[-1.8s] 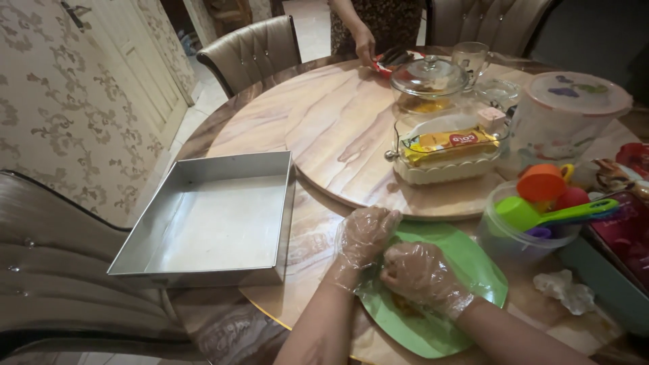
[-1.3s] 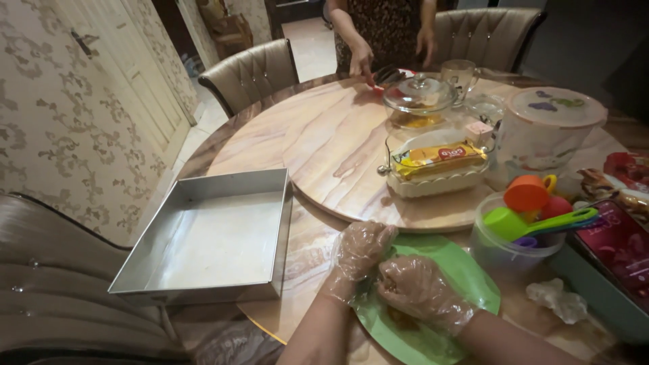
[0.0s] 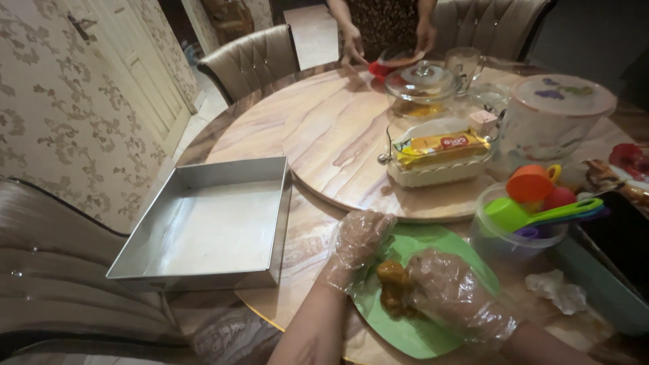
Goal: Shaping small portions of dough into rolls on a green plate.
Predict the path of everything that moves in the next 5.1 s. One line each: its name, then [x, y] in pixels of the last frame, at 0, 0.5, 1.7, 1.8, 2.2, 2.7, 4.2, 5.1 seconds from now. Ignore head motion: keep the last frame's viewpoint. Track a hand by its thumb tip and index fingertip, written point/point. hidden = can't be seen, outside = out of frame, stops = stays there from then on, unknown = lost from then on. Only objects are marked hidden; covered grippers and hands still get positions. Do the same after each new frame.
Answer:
green plate: [426, 290] [426, 291] [420, 297] [418, 299] [420, 296] [417, 296] stops
left hand: [397, 215]/[387, 226] [392, 238]/[383, 225] [391, 242]/[383, 227] [396, 225]/[385, 231] [392, 244]/[387, 226] [397, 238]/[387, 228] [388, 224]/[384, 232] [387, 240]/[376, 240]
right hand: [379, 326]/[389, 307] [389, 307]/[397, 312] [419, 300]/[432, 288] [420, 298]/[433, 289] [420, 298]/[431, 287] [420, 296]/[423, 287] [418, 295]/[425, 283] [428, 298]/[438, 290]

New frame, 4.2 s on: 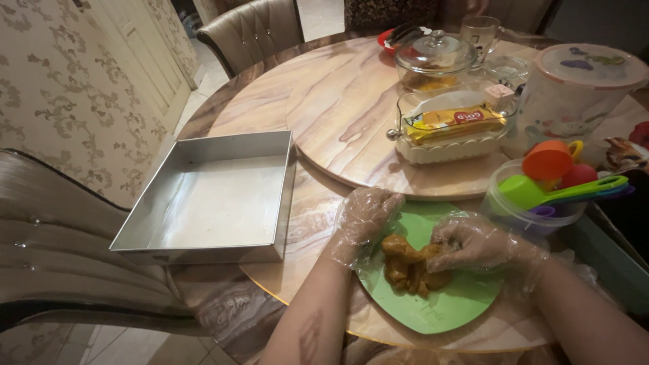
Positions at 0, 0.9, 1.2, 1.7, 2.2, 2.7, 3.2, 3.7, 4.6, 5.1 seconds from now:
left hand: [401, 197]/[396, 206] [398, 213]/[387, 214] [405, 197]/[391, 213] stops
right hand: [430, 267]/[436, 257] [440, 271]/[449, 263] [436, 275]/[455, 272] [435, 258]/[442, 243] [428, 262]/[427, 254] [435, 268]/[441, 257] [431, 268]/[460, 262] [407, 272]/[414, 242] [414, 265]/[423, 257] [407, 266]/[412, 244]

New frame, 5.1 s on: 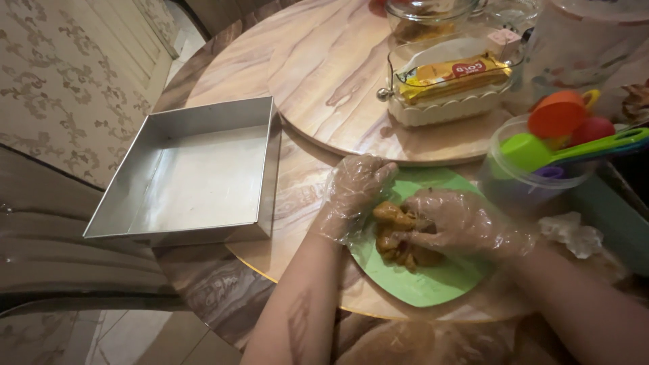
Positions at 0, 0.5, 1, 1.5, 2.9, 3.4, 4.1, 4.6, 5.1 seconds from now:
green plate: [419, 237] [419, 238] [418, 236] [420, 235] [421, 237] [421, 237] [419, 237] [418, 238] [404, 223]
left hand: [395, 166]/[393, 171] [396, 165]/[390, 172] [394, 167]/[391, 170] [399, 171]/[395, 172] [394, 168]/[393, 177] [393, 168]/[380, 191] [399, 169]/[383, 188] [394, 171]/[383, 191] [296, 126]/[288, 117]
right hand: [402, 238]/[408, 215] [404, 241]/[407, 217] [398, 243]/[403, 216] [414, 230]/[426, 222] [409, 233]/[442, 232] [415, 255]/[444, 237] [408, 252]/[439, 245] [404, 236]/[428, 240] [423, 245]/[441, 229]

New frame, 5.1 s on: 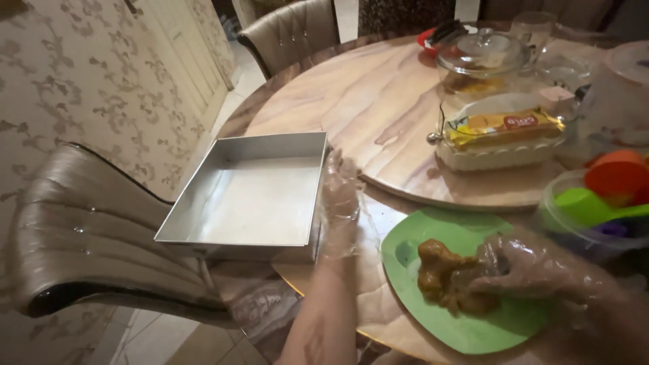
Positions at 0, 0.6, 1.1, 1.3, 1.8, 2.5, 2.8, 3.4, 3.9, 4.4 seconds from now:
green plate: [464, 281] [464, 281] [464, 281] [464, 281] [464, 281] [464, 281] [464, 281] [451, 256] [454, 257] [449, 269]
large lump of brown dough: [452, 278] [449, 267] [449, 263] [450, 259] [433, 243] [443, 250] [428, 254] [451, 253] [447, 249] [437, 262]
left hand: [350, 160]/[341, 151] [454, 219]/[450, 231] [450, 221]/[443, 225] [452, 192]/[452, 221] [428, 277]/[429, 224] [437, 236]/[424, 258] [412, 228]/[412, 221] [374, 183]/[381, 198] [384, 195]/[390, 202] [388, 230]/[398, 213]
right hand: [469, 288]/[488, 273] [455, 257]/[454, 240] [456, 239]/[467, 250] [464, 239]/[470, 233] [460, 252]/[446, 233] [449, 255]/[454, 259] [448, 261]/[450, 231] [386, 241]/[400, 243] [382, 245]/[400, 240] [461, 291]/[460, 279]

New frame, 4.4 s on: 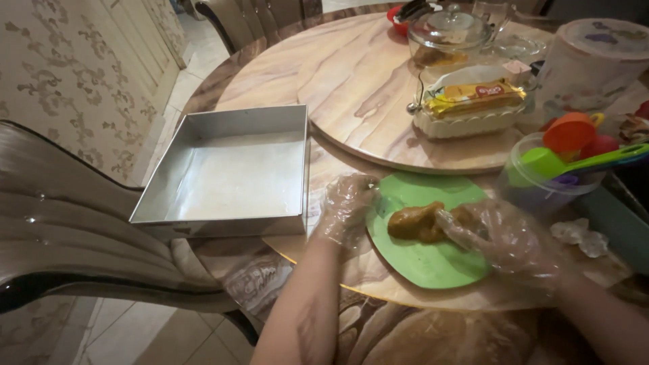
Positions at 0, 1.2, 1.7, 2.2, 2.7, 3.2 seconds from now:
green plate: [432, 230] [424, 246] [422, 249] stops
large lump of brown dough: [424, 223] [408, 248] [421, 249] [414, 239] [403, 233] [397, 236]
left hand: [378, 197]/[386, 182] [390, 186]/[390, 186] [383, 194]/[386, 187] [385, 189]/[389, 187] [389, 194]/[389, 194] [390, 192]/[389, 191]
right hand: [446, 247]/[445, 236] [383, 243]/[400, 241] [423, 284]/[443, 244] [435, 254]/[440, 251] [409, 247]/[429, 245] [403, 245]/[409, 239]

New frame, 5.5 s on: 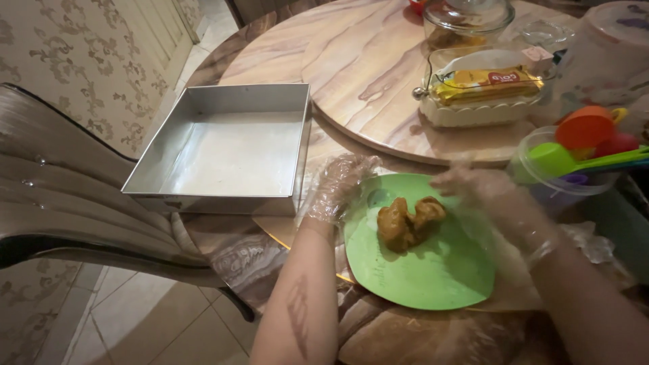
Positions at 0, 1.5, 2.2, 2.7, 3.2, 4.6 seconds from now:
small piece of brown dough: hidden hidden hidden [452, 197] [429, 197] [442, 191]
right hand: [454, 165]/[437, 184] [421, 202]/[426, 208] [422, 233]/[415, 202] [449, 179]/[449, 196] [433, 191]/[431, 182] [437, 206]/[428, 185]

